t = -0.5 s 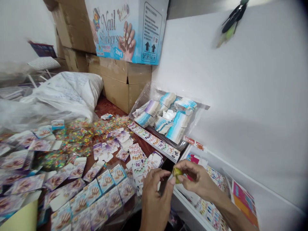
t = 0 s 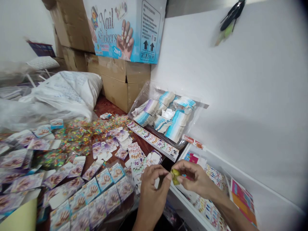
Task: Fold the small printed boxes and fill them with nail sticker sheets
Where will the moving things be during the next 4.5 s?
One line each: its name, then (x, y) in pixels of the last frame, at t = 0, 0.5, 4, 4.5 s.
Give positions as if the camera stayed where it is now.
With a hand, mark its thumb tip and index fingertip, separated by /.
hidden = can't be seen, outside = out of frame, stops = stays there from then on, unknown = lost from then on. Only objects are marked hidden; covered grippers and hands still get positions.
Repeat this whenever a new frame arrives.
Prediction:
white tissue: (168, 114) (168, 114) (166, 114) (158, 130)
right hand: (175, 179)/(174, 174) (178, 174)/(174, 170) (171, 112)/(170, 111) (163, 125)/(164, 131)

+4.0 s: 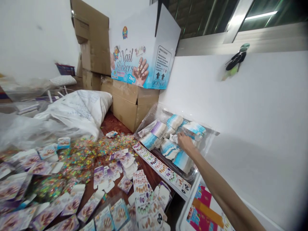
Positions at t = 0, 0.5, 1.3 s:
white tissue: (174, 138) (167, 161) hidden
right hand: (181, 137)/(179, 136) (177, 157)/(177, 163) outside

